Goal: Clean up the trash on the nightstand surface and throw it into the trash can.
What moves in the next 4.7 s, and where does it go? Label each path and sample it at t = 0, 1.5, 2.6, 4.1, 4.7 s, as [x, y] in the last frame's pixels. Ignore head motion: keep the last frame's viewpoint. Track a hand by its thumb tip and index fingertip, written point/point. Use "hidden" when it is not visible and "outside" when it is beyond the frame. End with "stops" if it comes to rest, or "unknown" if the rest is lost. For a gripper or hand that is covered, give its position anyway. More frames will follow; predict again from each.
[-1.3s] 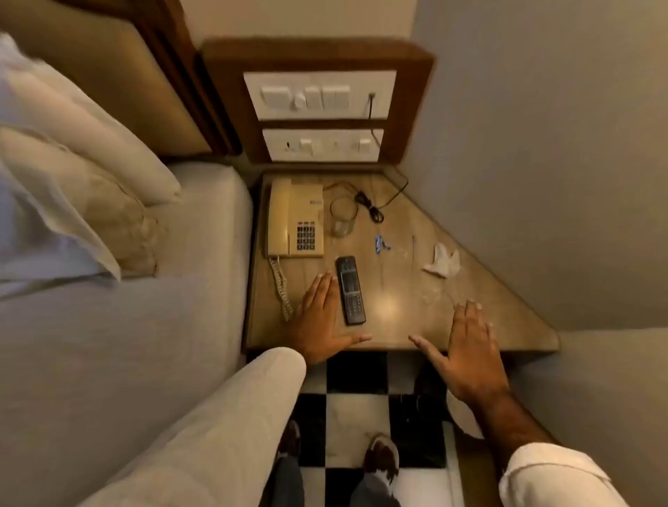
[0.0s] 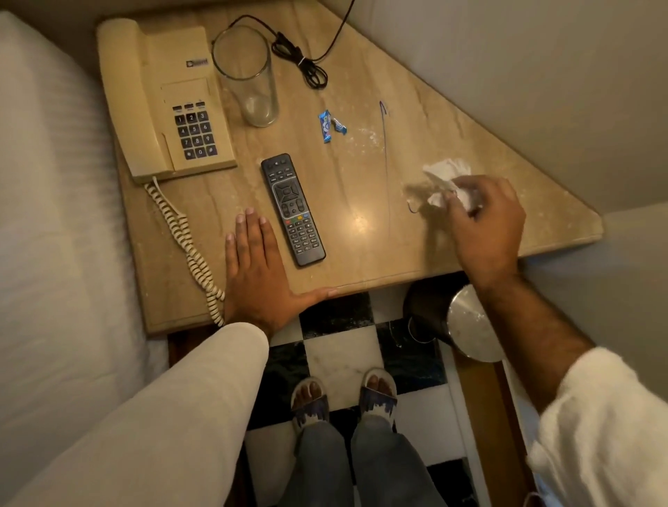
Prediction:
crumpled white tissue: [449, 181] [470, 315] hidden hidden hidden
blue candy wrapper: [331, 125] [331, 125] [456, 267] hidden hidden
left hand: [335, 287]/[260, 217] [335, 290]/[263, 218] [330, 289]/[259, 217] [337, 291]/[261, 220] [319, 243]/[252, 209]
right hand: [452, 193]/[456, 182] [492, 323]/[496, 320] [438, 255]/[439, 251] [412, 285]/[431, 246] [329, 211]/[347, 164]

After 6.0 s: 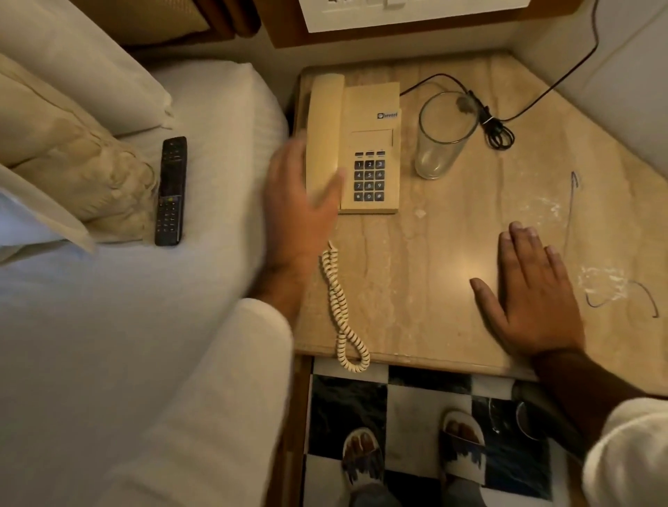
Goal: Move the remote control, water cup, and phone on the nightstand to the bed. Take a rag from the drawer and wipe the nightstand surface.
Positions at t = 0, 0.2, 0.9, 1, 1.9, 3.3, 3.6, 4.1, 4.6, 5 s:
clear drinking glass: [443, 135] [443, 135] [176, 178] [181, 191] [181, 199] stops
beige corded telephone: [354, 145] [354, 145] [354, 145] [354, 145] [356, 151] [151, 330] [158, 319] stops
left hand: [338, 171]/[297, 137] [480, 158]/[411, 108] [211, 153]/[161, 150] [215, 167]/[172, 167] [334, 142]/[304, 152] [182, 330]/[161, 297] [382, 269]/[348, 228] [381, 255]/[345, 217] stops
right hand: [482, 278]/[515, 231] [483, 279]/[515, 232] [481, 279]/[514, 232] [481, 280]/[513, 233] [398, 165]/[395, 160] [282, 306]/[307, 267] [417, 265]/[450, 220] [393, 411]/[415, 435] [405, 346]/[399, 359] [403, 412]/[396, 426]

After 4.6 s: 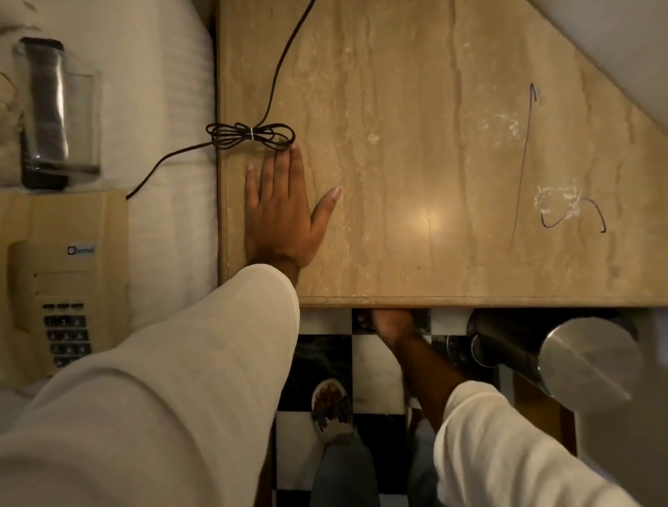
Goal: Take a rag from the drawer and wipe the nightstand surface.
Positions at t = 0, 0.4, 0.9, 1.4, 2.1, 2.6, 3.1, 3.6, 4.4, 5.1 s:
wooden drawer: hidden [376, 341] [371, 348] [371, 348] [371, 348] [373, 326] [374, 307] hidden hidden hidden
folded red rag: hidden [359, 321] [348, 323] [347, 337] [417, 199] [417, 199] [417, 199] [413, 192] [434, 193] [541, 138]
right hand: [366, 292]/[360, 305] [367, 357]/[361, 371] [385, 320]/[391, 313] [376, 354]/[364, 331] [412, 150]/[427, 82] unknown

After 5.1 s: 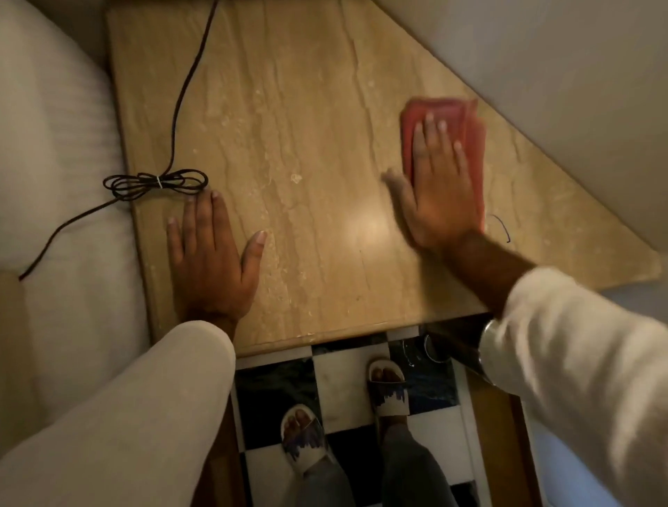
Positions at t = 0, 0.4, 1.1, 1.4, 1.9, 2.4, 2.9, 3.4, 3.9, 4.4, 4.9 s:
folded red rag: [444, 167] [460, 277] [551, 233] [439, 249] [487, 243] [520, 236] [577, 239] [312, 83] [340, 95] [436, 176] [438, 179]
left hand: [255, 231]/[209, 194] [254, 230]/[207, 194] [256, 231]/[209, 193] [255, 231]/[207, 194] [256, 229]/[209, 192] [254, 229]/[208, 192] [263, 231]/[213, 195] [262, 230]/[215, 195] [258, 230]/[212, 193] [254, 228]/[212, 194] outside
right hand: [388, 169]/[419, 125] [411, 284]/[437, 239] [510, 202]/[561, 197] [399, 261]/[423, 214] [460, 257]/[472, 212] [486, 231]/[505, 191] [555, 232]/[579, 202] [271, 93]/[282, 48] [307, 111]/[317, 65] [411, 177]/[426, 138] outside/[47, 361]

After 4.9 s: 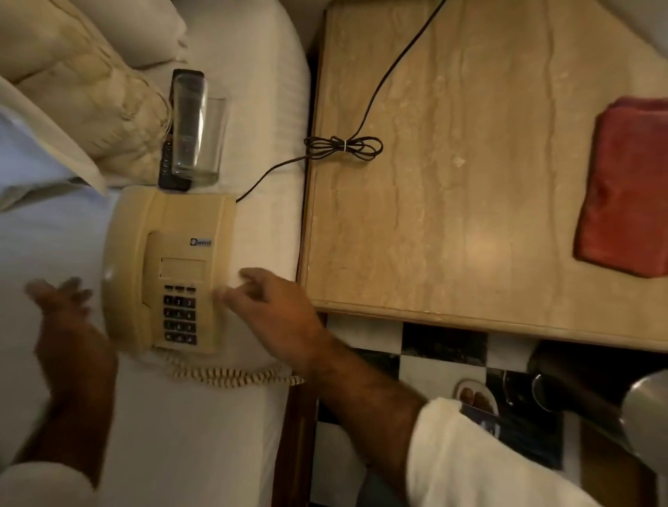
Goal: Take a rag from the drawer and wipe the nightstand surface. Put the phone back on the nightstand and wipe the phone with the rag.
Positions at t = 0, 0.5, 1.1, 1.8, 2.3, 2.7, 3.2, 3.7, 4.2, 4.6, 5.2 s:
beige corded telephone: [167, 272] [293, 283] [442, 87] [388, 92] stops
folded red rag: [629, 188] [629, 188] [629, 188] [648, 175] [605, 168] [369, 91] [365, 92] [370, 24] [406, 119] [422, 36] [495, 167]
left hand: [83, 286]/[105, 278] [258, 301]/[232, 259] [413, 77]/[390, 88] [393, 94]/[339, 85] [602, 132]/[528, 156] [357, 59]/[348, 76] [387, 133]/[369, 81] [385, 41]/outside [425, 146]/[416, 104] [434, 51]/outside [481, 203]/[482, 150]
right hand: [218, 287]/[240, 267] [353, 306]/[347, 289] [492, 115]/[491, 86] [617, 123]/[646, 88] [583, 170]/[581, 148] [432, 132]/[450, 97] [407, 166]/[437, 96] [407, 166]/[440, 96] [415, 159]/[433, 108] [412, 159]/[436, 106] [523, 198]/[568, 158]

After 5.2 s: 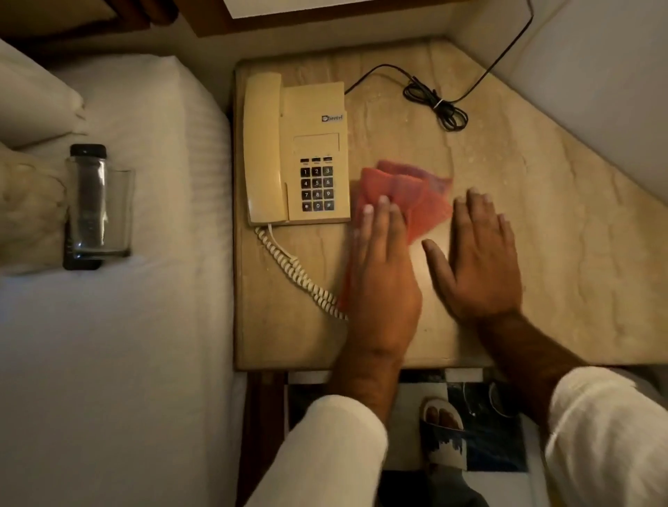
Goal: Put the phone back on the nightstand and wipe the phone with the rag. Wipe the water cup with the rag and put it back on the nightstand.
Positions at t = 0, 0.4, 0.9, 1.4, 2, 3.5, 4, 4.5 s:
clear drinking glass: [101, 212] [101, 212] [109, 211] [443, 274] [494, 297] [451, 270] [424, 145] [390, 140]
folded red rag: [395, 225] [401, 260] [401, 260] [401, 260] [475, 277] [418, 303] [365, 284] [369, 287]
left hand: [391, 254]/[386, 204] [317, 213]/[284, 178] [135, 207]/[52, 167] [441, 230]/[414, 200] [485, 268]/[480, 250] [419, 249]/[441, 262] [406, 302]/[360, 265] [415, 297]/[357, 263]
right hand: [434, 239]/[466, 199] [445, 235]/[471, 197] [448, 237]/[468, 199] [456, 228]/[406, 223] [499, 238]/[451, 247] [446, 234]/[453, 199] [404, 155]/[457, 94] [371, 154]/[407, 92]

